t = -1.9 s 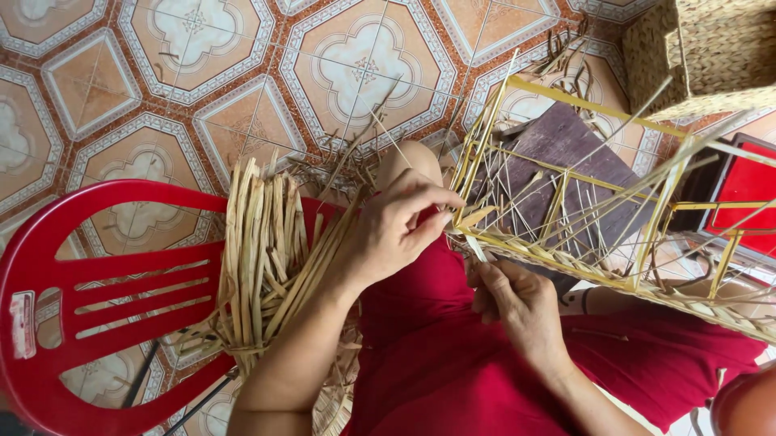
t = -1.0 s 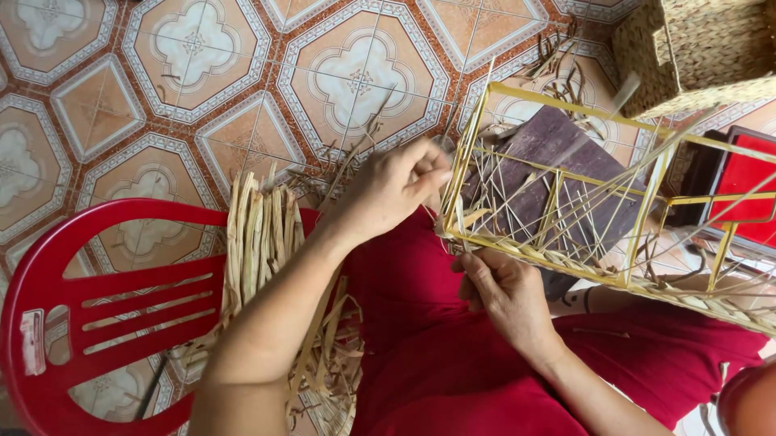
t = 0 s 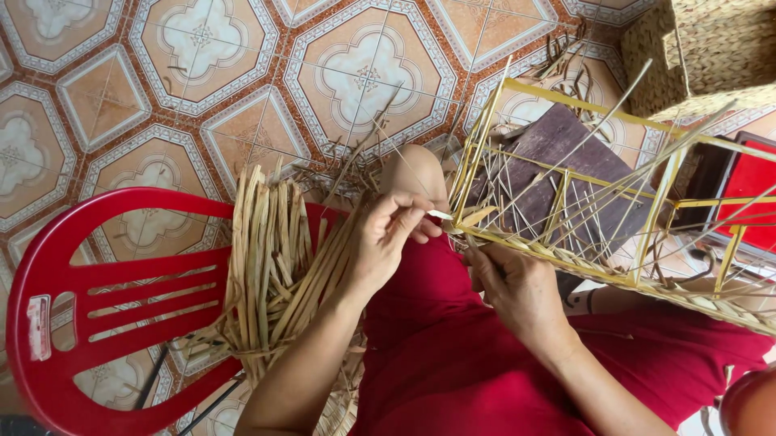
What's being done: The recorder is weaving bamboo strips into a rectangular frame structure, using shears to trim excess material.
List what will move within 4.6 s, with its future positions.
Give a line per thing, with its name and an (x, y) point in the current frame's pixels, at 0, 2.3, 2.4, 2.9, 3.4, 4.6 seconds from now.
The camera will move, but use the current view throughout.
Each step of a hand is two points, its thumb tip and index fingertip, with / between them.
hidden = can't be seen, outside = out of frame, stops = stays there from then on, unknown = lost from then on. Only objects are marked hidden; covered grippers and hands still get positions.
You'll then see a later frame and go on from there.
yellow rectangular basket frame: (616, 200) (576, 169) (608, 181) (611, 202) (604, 200) (586, 187)
flat dried weaving strip: (439, 216) (386, 201) (411, 200) (420, 214) (380, 191) (522, 254)
left hand: (420, 210)/(428, 204) (372, 192)/(376, 179) (396, 188)/(399, 179) (420, 218)/(416, 210) (388, 201)/(377, 182) (444, 234)/(431, 211)

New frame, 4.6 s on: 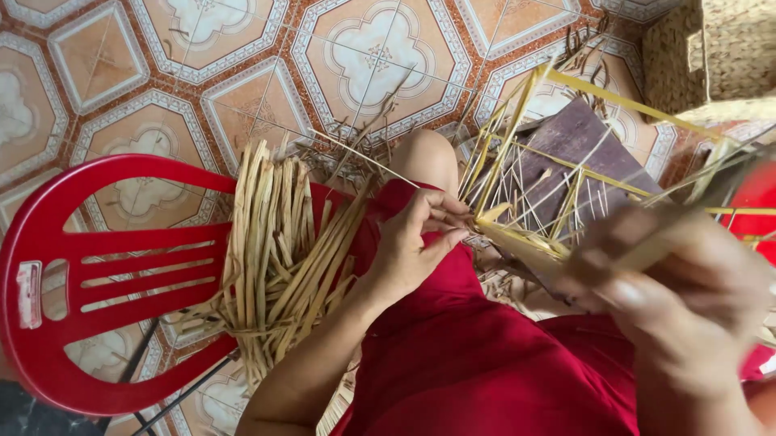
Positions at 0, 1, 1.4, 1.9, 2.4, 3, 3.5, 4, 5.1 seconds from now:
yellow rectangular basket frame: (624, 194) (642, 205) (639, 201) (646, 202) (645, 200) (644, 205) (655, 202) (655, 206) (641, 198)
flat dried weaving strip: (570, 260) (442, 105) (488, 122) (479, 137) (513, 183) (539, 191) (512, 189) (559, 126) (541, 142)
left hand: (465, 229)/(455, 205) (474, 196)/(479, 195) (479, 198)/(485, 192) (478, 214)/(485, 221) (472, 209)/(482, 205) (473, 205)/(477, 193) (506, 196)/(501, 198) (495, 191)/(508, 193) (485, 225)/(475, 211)
right hand: (596, 281)/(595, 259) (525, 170)/(520, 164) (510, 193)/(501, 186) (509, 217)/(501, 189) (530, 209)/(531, 188) (555, 204)/(553, 198) (545, 190)/(524, 178) (602, 99)/(589, 94) (501, 199)/(494, 195)

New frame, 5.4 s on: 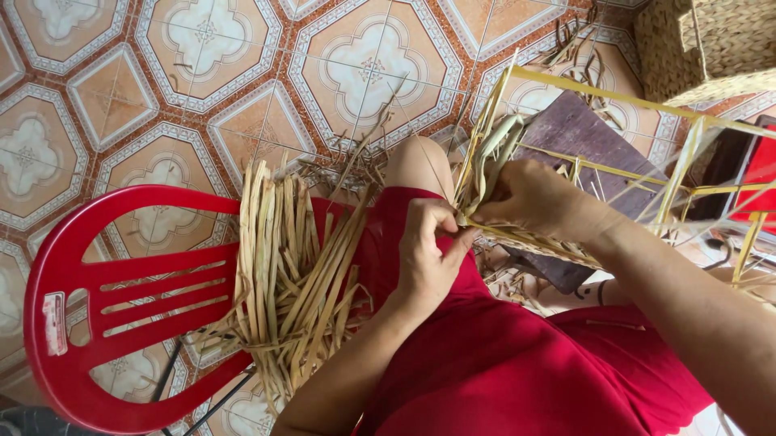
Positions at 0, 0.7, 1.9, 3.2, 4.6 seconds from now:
yellow rectangular basket frame: (624, 188) (627, 183) (631, 195) (646, 187) (646, 182)
flat dried weaving strip: (495, 148) (506, 148) (490, 315) (525, 148) (500, 163)
left hand: (477, 228)/(452, 220) (469, 225)/(461, 222) (460, 217)/(468, 209) (479, 228)/(473, 209) (478, 224)/(464, 205)
right hand: (474, 214)/(482, 207) (487, 208)/(494, 205) outside/(509, 417) (541, 115)/(531, 118) (481, 218)/(474, 203)

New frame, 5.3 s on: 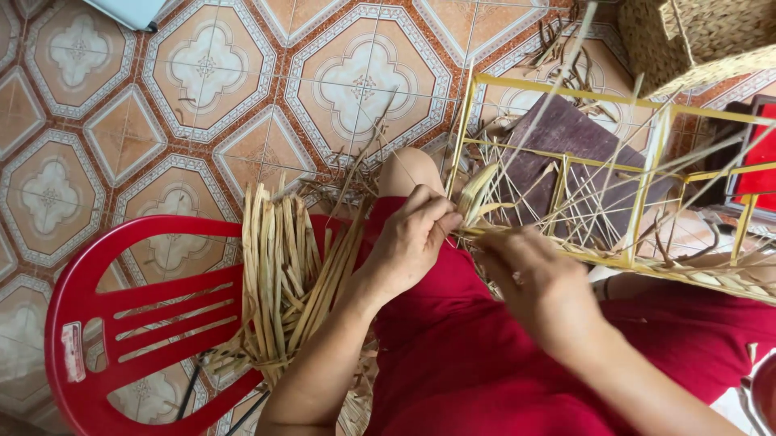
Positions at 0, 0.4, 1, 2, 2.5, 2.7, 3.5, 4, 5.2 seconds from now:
flat dried weaving strip: (478, 188) (469, 193) (462, 195) (526, 282) (473, 139) (516, 122) (492, 188) (501, 179) (480, 196)
left hand: (460, 220)/(454, 216) (457, 213)/(449, 211) (453, 212)/(449, 207) (453, 224)/(456, 218) (459, 221)/(456, 216) (466, 215)/(455, 217) (458, 212)/(453, 211) (475, 236)/(470, 221) (468, 210)/(458, 216)
right hand: (486, 251)/(488, 234) (459, 240)/(467, 234) (460, 247)/(468, 240) (533, 310)/(531, 346) (506, 222)/(487, 206) (493, 216)/(472, 188) (526, 194)/(534, 195) (506, 183)/(493, 177) (488, 247)/(482, 225)

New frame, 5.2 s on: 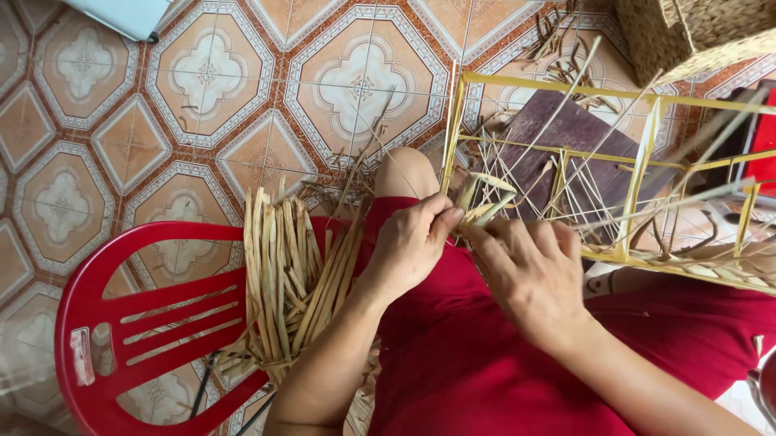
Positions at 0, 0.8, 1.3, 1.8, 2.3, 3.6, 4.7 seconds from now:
flat dried weaving strip: (470, 196) (479, 307) (502, 325) (500, 123) (486, 129) (482, 176) (478, 200)
left hand: (459, 211)/(450, 217) (453, 209)/(443, 214) (447, 203)/(450, 205) (473, 215)/(460, 207) (462, 210)/(457, 194) (468, 243)/(457, 214) (466, 226)/(455, 218)
right hand: (479, 247)/(472, 226) (487, 276)/(463, 255) (488, 302)/(477, 286) (511, 214)/(506, 205) (492, 232)/(493, 222) (496, 146)/(489, 134) (524, 200)/(516, 168)

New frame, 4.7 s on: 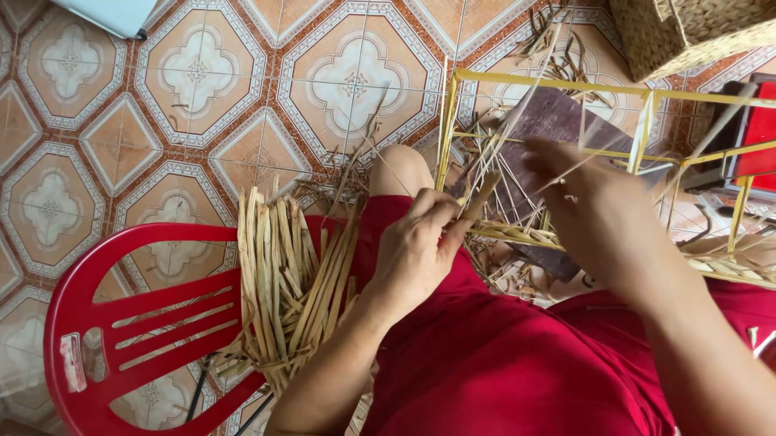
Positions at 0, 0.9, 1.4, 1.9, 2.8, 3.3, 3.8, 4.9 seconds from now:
flat dried weaving strip: (480, 196) (469, 300) (531, 296) (499, 171) (479, 215) (497, 174) (485, 193) (491, 195)
left hand: (469, 222)/(457, 214) (467, 220)/(457, 214) (465, 221)/(461, 218) (470, 228)/(476, 212) (464, 216)/(461, 221) (481, 233)/(469, 216) (482, 237)/(468, 220) (476, 221)/(478, 179)
right hand: (527, 195)/(519, 163) (484, 358)/(487, 362) (515, 269)/(517, 302) (518, 221)/(500, 224) (494, 228)/(484, 208) (509, 151)/(504, 151) (489, 213)/(497, 197) (532, 265)/(518, 250)

